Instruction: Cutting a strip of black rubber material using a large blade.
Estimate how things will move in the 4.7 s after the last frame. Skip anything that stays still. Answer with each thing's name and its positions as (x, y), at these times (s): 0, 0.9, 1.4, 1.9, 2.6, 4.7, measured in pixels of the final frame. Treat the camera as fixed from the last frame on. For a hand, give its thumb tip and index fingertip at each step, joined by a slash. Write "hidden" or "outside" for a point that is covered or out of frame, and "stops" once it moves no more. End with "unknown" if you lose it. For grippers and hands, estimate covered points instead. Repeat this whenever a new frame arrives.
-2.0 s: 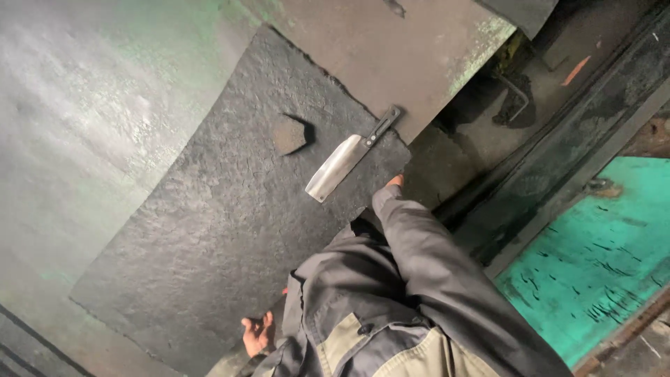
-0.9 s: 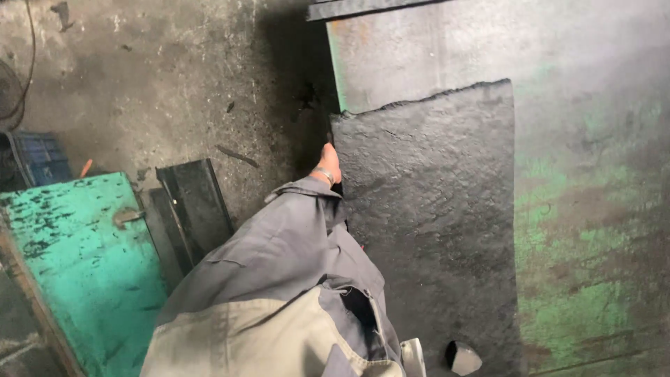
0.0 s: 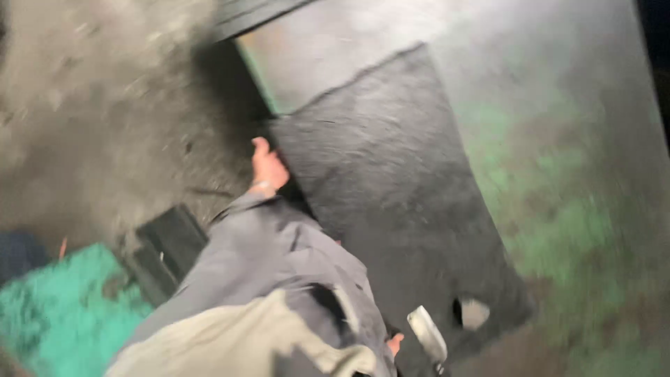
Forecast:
steel cleaver with black handle: (429, 337) (429, 337) (429, 337) (522, 299) (434, 301) hidden
large black rubber sheet: (403, 215) (543, 206) (534, 209) (521, 193) (452, 228) (452, 228)
left hand: (259, 136)/(290, 142) (381, 196)/(378, 191) (375, 206)/(368, 196) (371, 162)/(359, 171) (306, 154)/(310, 170) (310, 215)/(312, 216)
right hand: (428, 286)/(413, 276) (526, 332)/(512, 308) (535, 330)/(524, 313) (542, 320)/(575, 315) (440, 340)/(441, 335) unknown

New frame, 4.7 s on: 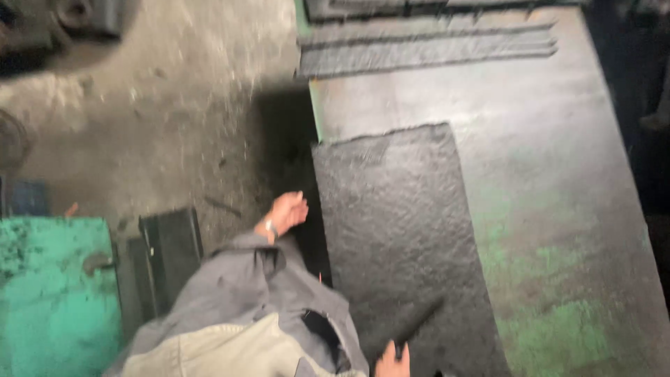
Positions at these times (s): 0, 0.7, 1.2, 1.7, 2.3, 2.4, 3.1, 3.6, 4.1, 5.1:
steel cleaver with black handle: hidden (346, 199) (349, 192) (350, 185) (349, 192) (348, 185) (351, 190) (356, 208) (363, 221) (350, 193)
large black rubber sheet: (403, 257) (394, 243) (374, 201) (346, 176) (323, 161) (319, 157) (285, 130) stops
left hand: (300, 195)/(301, 198) (329, 182)/(330, 174) (326, 178)/(329, 173) (326, 177)/(327, 177) (326, 177)/(325, 177) (324, 175)/(324, 176) (331, 184)/(328, 192) (331, 188)/(329, 195) (329, 187)/(329, 193) (333, 193)/(332, 200)

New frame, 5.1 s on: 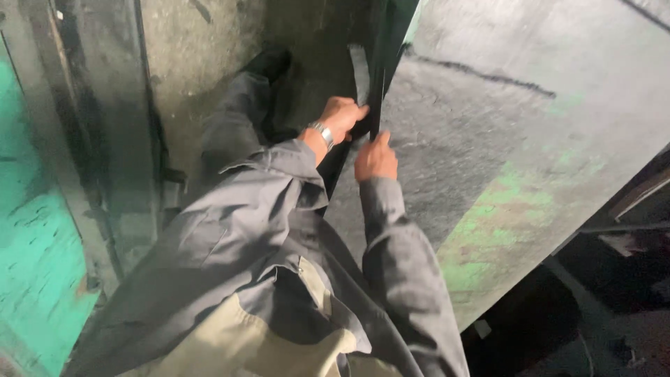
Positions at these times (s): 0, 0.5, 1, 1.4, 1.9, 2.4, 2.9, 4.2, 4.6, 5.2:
steel cleaver with black handle: (377, 99) (372, 133) (374, 129) (377, 111) (374, 136) (380, 131) (378, 118) (372, 144) (374, 179) (375, 138)
narrow black rubber strip: (361, 86) (353, 84) (362, 91) (354, 89) (351, 90) (366, 106) (357, 110) (354, 115) (352, 120) (355, 131)
left hand: (367, 111)/(360, 119) (363, 104)/(356, 114) (367, 115)/(359, 119) (363, 112)/(357, 119) (362, 110)/(356, 113) (369, 131)/(363, 132) (367, 129)/(359, 136) (364, 141)/(355, 145) (361, 139)/(352, 138) (363, 149)/(355, 148)
right hand: (366, 147)/(378, 146) (364, 178)/(375, 179) (365, 176)/(378, 173) (367, 155)/(378, 155) (370, 186)/(382, 182) (369, 179)/(382, 177) (371, 161)/(382, 160) (366, 189)/(376, 190) (367, 223)/(376, 222) (365, 178)/(373, 178)

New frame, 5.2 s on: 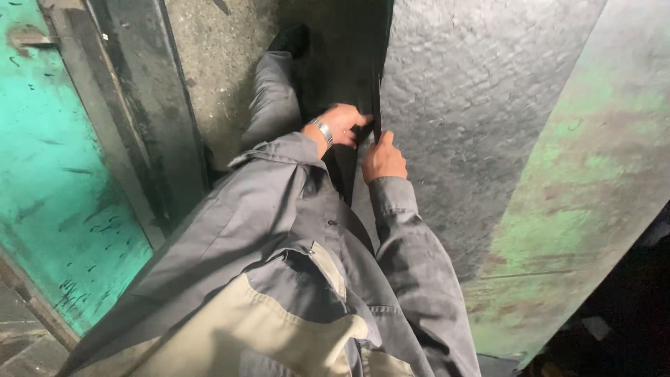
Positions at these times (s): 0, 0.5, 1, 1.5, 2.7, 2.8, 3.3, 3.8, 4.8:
steel cleaver with black handle: (377, 99) (373, 118) (378, 156) (375, 108) (378, 145) (378, 129) (381, 90) (377, 95) (381, 105)
narrow black rubber strip: (361, 99) (355, 76) (352, 88) (358, 96) (350, 80) (351, 80) (367, 82) (354, 79) (365, 91)
left hand: (372, 117)/(365, 119) (368, 108)/(361, 107) (368, 108)/(361, 109) (367, 144)/(368, 128) (366, 97)/(360, 99) (365, 96)/(361, 102) (376, 122)/(374, 117) (369, 104)/(362, 108) (377, 120)/(374, 120)
right hand: (373, 144)/(382, 144) (370, 168)/(383, 168) (374, 197)/(386, 197) (375, 153)/(386, 154) (373, 190)/(386, 188) (373, 176)/(386, 174) (378, 140)/(391, 138) (374, 141)/(385, 140) (378, 152)/(390, 152)

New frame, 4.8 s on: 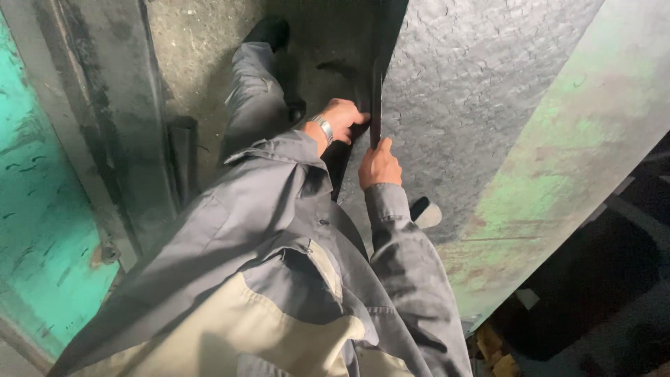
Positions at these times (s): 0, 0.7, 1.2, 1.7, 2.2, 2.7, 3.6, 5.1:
steel cleaver with black handle: (376, 105) (373, 119) (378, 120) (375, 131) (380, 98) (373, 117) (370, 117) (373, 113)
narrow black rubber strip: (358, 86) (345, 90) (355, 97) (357, 108) (351, 89) (348, 90) (345, 103) (350, 79)
left hand: (369, 118)/(364, 117) (362, 114)/(358, 114) (365, 121)/(360, 128) (363, 115)/(359, 113) (368, 113)/(362, 118) (362, 112)/(356, 114) (360, 128)/(355, 129) (363, 103)/(357, 104)
right hand: (369, 153)/(380, 154) (368, 166)/(378, 166) (369, 165)/(380, 166) (369, 179)/(380, 175) (372, 146)/(383, 147) (367, 165)/(376, 167) (364, 164)/(374, 164) (365, 157)/(376, 160)

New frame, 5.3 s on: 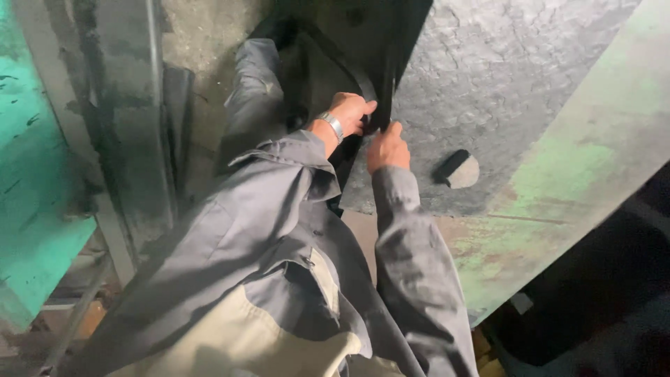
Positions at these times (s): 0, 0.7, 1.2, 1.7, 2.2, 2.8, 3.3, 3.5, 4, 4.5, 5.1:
steel cleaver with black handle: (387, 92) (386, 106) (376, 155) (381, 154) (384, 125) (383, 157) (383, 153) (383, 153) (386, 122) (381, 127) (382, 150)
narrow black rubber strip: (358, 76) (361, 92) (361, 97) (359, 98) (363, 101) (367, 98) (360, 94) (357, 94) (365, 108) (357, 105) (356, 110)
left hand: (374, 101)/(368, 102) (378, 128)/(368, 129) (371, 123)/(365, 123) (373, 119)/(366, 123) (374, 136)/(367, 135) (377, 121)/(372, 124) (374, 120)/(369, 125) (371, 120)/(366, 122) (378, 144)/(369, 146) (374, 139)/(364, 143) (373, 135)/(365, 139)
right hand: (378, 133)/(389, 133) (377, 148)/(387, 149) (369, 194)/(379, 196) (373, 196)/(383, 196) (377, 168)/(386, 168) (374, 200)/(384, 200) (377, 193)/(387, 192) (375, 198)/(388, 195) (380, 167)/(392, 167) (377, 171)/(386, 170) (379, 196)/(388, 197)

